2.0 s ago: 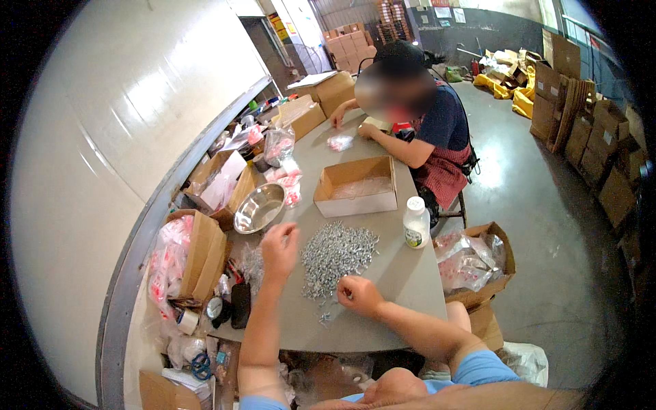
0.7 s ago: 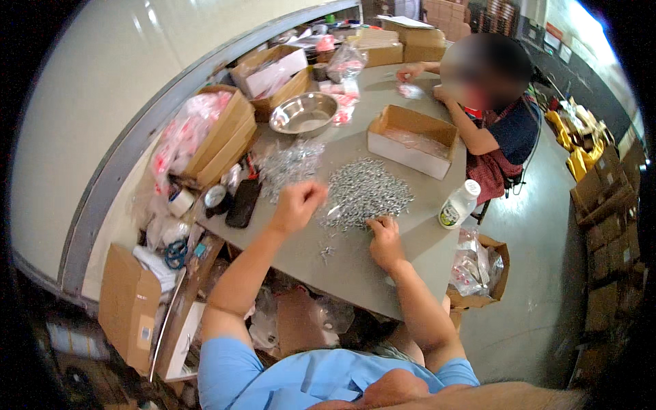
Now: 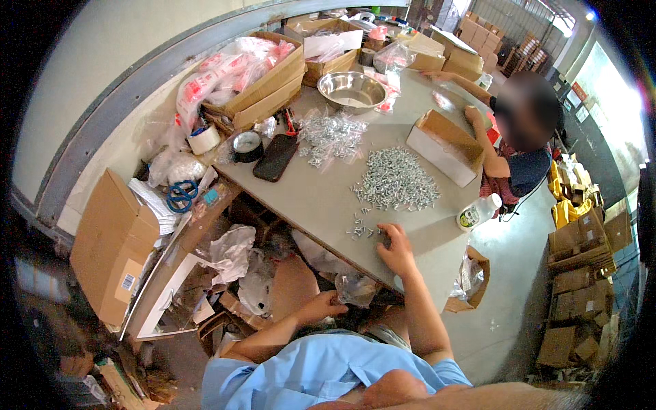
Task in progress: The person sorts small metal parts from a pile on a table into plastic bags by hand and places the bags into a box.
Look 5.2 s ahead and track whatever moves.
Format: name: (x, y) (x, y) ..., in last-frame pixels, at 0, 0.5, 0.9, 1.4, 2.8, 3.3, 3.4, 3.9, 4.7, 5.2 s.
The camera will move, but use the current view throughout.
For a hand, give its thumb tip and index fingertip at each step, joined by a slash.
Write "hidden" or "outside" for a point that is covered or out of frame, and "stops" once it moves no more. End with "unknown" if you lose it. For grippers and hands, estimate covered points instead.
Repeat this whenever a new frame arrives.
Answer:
left hand: (346, 311)/(346, 300) (359, 306)/(357, 294) (360, 302)/(359, 290) (359, 306)/(358, 295) (360, 303)/(359, 292) (359, 306)/(357, 293) (360, 306)/(357, 294) (358, 303)/(358, 293) (353, 303)/(353, 293) (355, 301)/(353, 288)
right hand: (381, 246)/(381, 226) (375, 241)/(375, 233) (361, 276)/(359, 271) (367, 248)/(366, 230) (363, 262)/(363, 253) (359, 253)/(361, 248) (359, 264)/(360, 258) (349, 244)/(351, 236) (356, 270)/(355, 265) (361, 264)/(361, 260)

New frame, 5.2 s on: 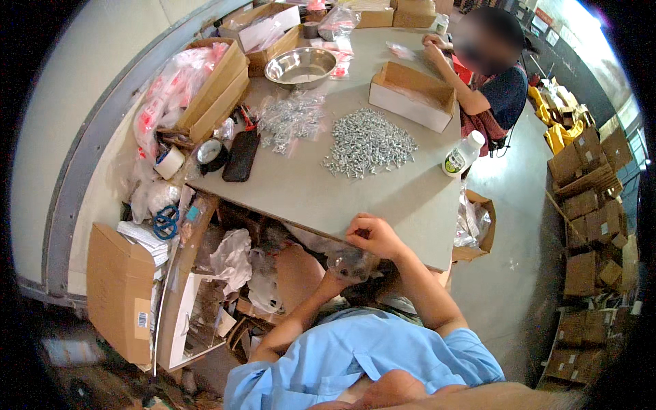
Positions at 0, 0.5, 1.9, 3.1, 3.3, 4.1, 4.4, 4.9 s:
small clear plastic bag: (351, 264) (306, 268) (311, 108) hidden hidden hidden hidden hidden
small clear plastic bag: hidden hidden hidden (394, 86) (395, 80) (310, 287) (321, 293) (358, 262)
left hand: (359, 276)/(355, 263) (324, 292)/(322, 261) (298, 99)/(293, 93) (392, 75)/(390, 70) (394, 68)/(393, 65) (306, 276)/(307, 275) (315, 276)/(315, 274) (354, 288)/(352, 280)
right hand: (350, 239)/(350, 235) (319, 289)/(311, 285) (352, 178)/(355, 176) (339, 192)/(340, 170) (340, 186)/(348, 161) (337, 222)/(332, 191) (352, 231)/(354, 196) (368, 235)/(373, 197)

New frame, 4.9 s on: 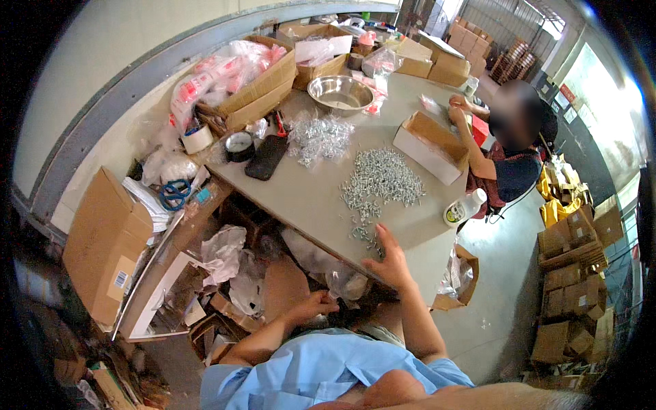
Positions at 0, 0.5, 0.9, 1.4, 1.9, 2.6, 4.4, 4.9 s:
left hand: (338, 308)/(336, 301) (343, 307)/(344, 295) (347, 301)/(346, 293) stops
right hand: (366, 260)/(379, 227) (376, 254)/(378, 239) (379, 258)/(378, 252) (371, 238)/(373, 228) (376, 244)/(378, 239) (364, 260)/(365, 256) (354, 262)/(356, 258) (345, 245)/(351, 234)

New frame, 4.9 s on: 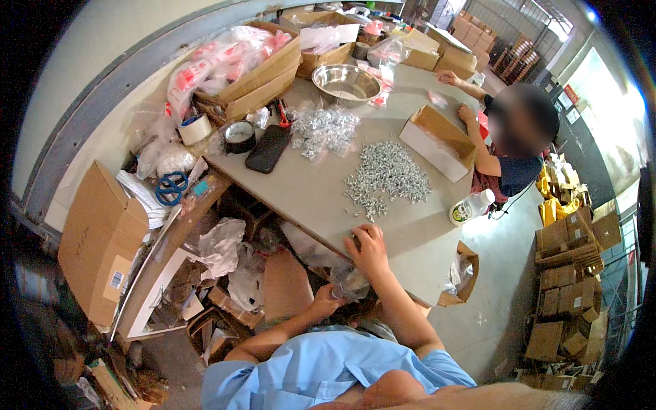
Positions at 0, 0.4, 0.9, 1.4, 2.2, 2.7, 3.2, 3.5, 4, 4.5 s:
small clear plastic bag: (350, 283) (349, 283) (347, 284) (337, 282) (324, 273) (327, 275) (339, 126) hidden hidden hidden
left hand: (351, 297)/(349, 288) (352, 297)/(352, 286) (351, 299)/(350, 290) (346, 298)/(343, 286) (320, 272)/(320, 265) (325, 264)/(321, 265) (348, 129)/(343, 125) (423, 136)/(421, 133) (421, 140)/(421, 139) (420, 121)/(413, 114)
right hand: (348, 242)/(354, 231) (350, 226)/(354, 214) (344, 260)/(344, 256) (343, 268)/(344, 263) (328, 277)/(331, 269) (333, 274)/(333, 269) (371, 206)/(375, 205) (370, 209)/(372, 208) (365, 212)/(366, 210) (365, 210)/(367, 207)

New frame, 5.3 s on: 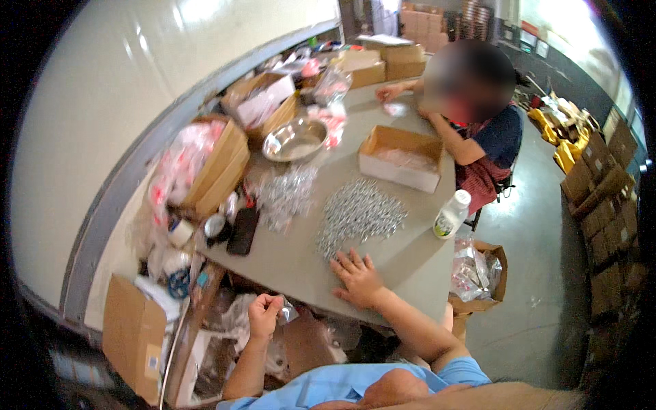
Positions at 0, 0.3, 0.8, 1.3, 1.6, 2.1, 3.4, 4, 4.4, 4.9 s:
small clear plastic bag: (286, 312) (308, 343) (359, 328) stops
left hand: (281, 296)/(280, 301) (304, 337)/(303, 335) (360, 351)/(360, 340) (363, 344)/(360, 333) stops
right hand: (334, 292)/(333, 262) (337, 307)/(335, 278) (369, 297)/(370, 273) (361, 284)/(363, 274) (359, 286)/(360, 275) (359, 304)/(359, 298) (343, 289)/(347, 282) (349, 313)/(350, 308) (348, 265)/(351, 256) (354, 295)/(357, 290)

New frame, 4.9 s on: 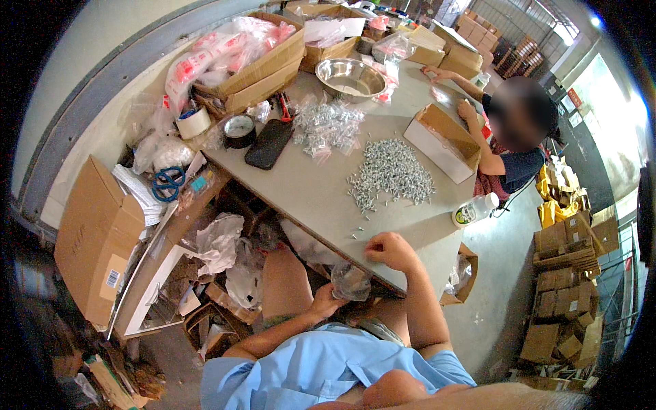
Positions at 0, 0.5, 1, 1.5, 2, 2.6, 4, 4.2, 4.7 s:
small clear plastic bag: (351, 282) (351, 282) (350, 281) (349, 283) (344, 283) (316, 274) hidden hidden hidden
left hand: (349, 298)/(348, 288) (350, 298)/(348, 287) (351, 297)/(348, 286) (350, 298)/(348, 288) (350, 294)/(350, 277) (323, 291)/(319, 263) (408, 120)/(405, 115) (437, 128)/(433, 125) (428, 124)/(423, 122)
right hand: (370, 248)/(373, 244) (373, 222)/(374, 215) (370, 219)/(370, 212) (352, 264)/(355, 260) (353, 260)/(355, 257) (322, 292)/(317, 283) (372, 208)/(373, 207) stops

